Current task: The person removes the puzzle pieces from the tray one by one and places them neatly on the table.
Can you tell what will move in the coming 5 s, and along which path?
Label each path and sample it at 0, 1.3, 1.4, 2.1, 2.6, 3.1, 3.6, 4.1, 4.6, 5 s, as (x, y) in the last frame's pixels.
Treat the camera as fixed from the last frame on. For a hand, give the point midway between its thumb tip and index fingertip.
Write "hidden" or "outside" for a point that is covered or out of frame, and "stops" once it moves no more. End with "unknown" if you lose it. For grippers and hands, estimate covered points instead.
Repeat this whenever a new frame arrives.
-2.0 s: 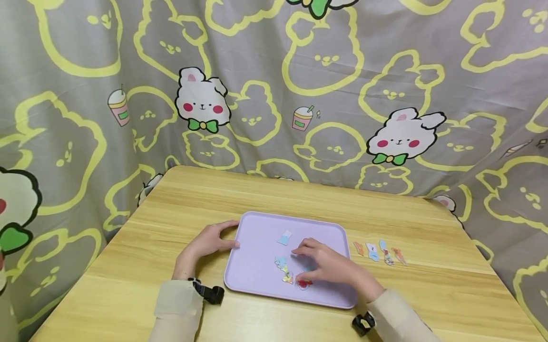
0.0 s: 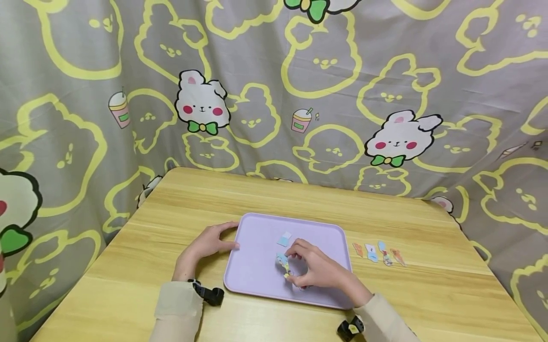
long blue and yellow puzzle piece: (284, 266) (318, 266) (319, 267) (342, 269) (354, 269) (362, 271) (363, 272) (362, 271) (362, 271) (360, 265)
right hand: (287, 271) (321, 271) (323, 271) (345, 274) (358, 275) (365, 278) (367, 279) (366, 277) (365, 276) (359, 273)

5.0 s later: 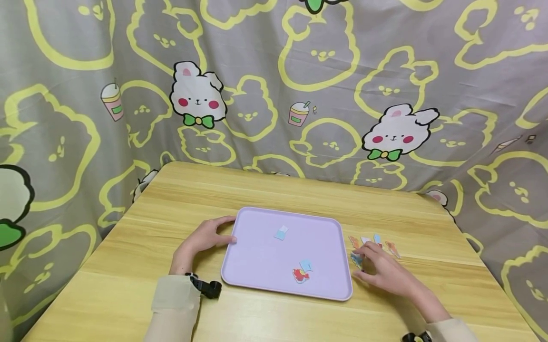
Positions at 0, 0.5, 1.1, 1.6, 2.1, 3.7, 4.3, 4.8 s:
small blue square puzzle piece: (307, 266) (307, 266) (307, 266) (307, 266) (306, 265) (322, 261) (337, 262) (349, 263)
right hand: (355, 266) (339, 263) (315, 266) (309, 268) (310, 268) (327, 266) (341, 267) (354, 268)

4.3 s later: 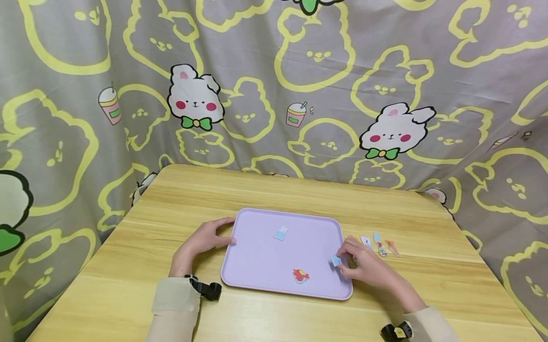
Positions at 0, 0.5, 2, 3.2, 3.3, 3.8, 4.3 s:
small blue square puzzle piece: (336, 261) (348, 262) (373, 264) stops
right hand: (340, 266) (353, 267) (378, 271) (375, 268) (373, 267) (355, 264) (336, 265)

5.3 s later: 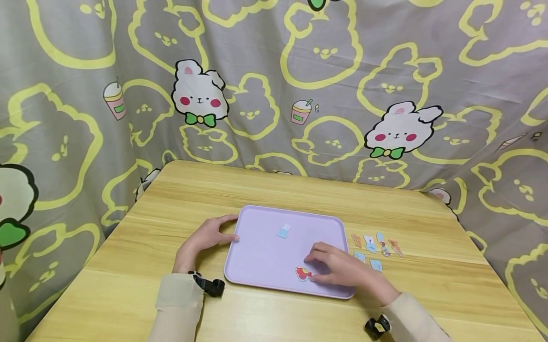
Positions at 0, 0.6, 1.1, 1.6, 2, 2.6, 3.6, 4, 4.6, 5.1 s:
red and yellow puzzle piece: (303, 274) (302, 271) (302, 269) (303, 266) (305, 264) (322, 264) (351, 265) (364, 267) (379, 267) (388, 266)
right hand: (309, 273) (297, 276) (300, 275) (301, 270) (305, 269) (322, 268) (351, 270) (364, 271) (380, 270) (388, 270)

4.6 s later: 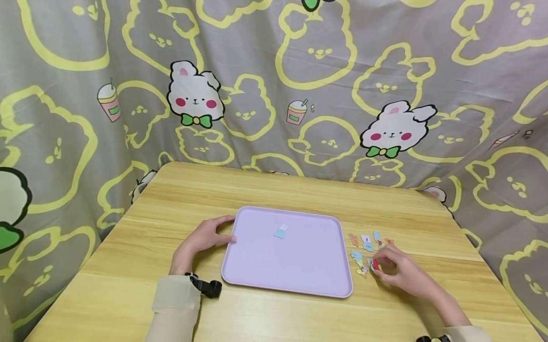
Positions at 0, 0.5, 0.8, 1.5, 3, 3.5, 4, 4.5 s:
red and yellow puzzle piece: (376, 265) (384, 264) (388, 265) (389, 266) hidden (389, 268) stops
right hand: (377, 269) (385, 269) (388, 269) (388, 270) (342, 251) (317, 247) (299, 243) (286, 238)

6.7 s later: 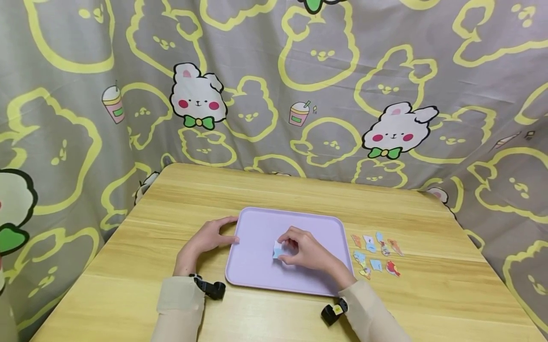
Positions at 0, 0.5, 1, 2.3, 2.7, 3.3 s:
blue and white puzzle piece: (278, 250) (285, 251) (296, 251) (331, 255) (339, 257) (357, 258)
right hand: (279, 253) (286, 254) (297, 255) (332, 260) (341, 260) (359, 263)

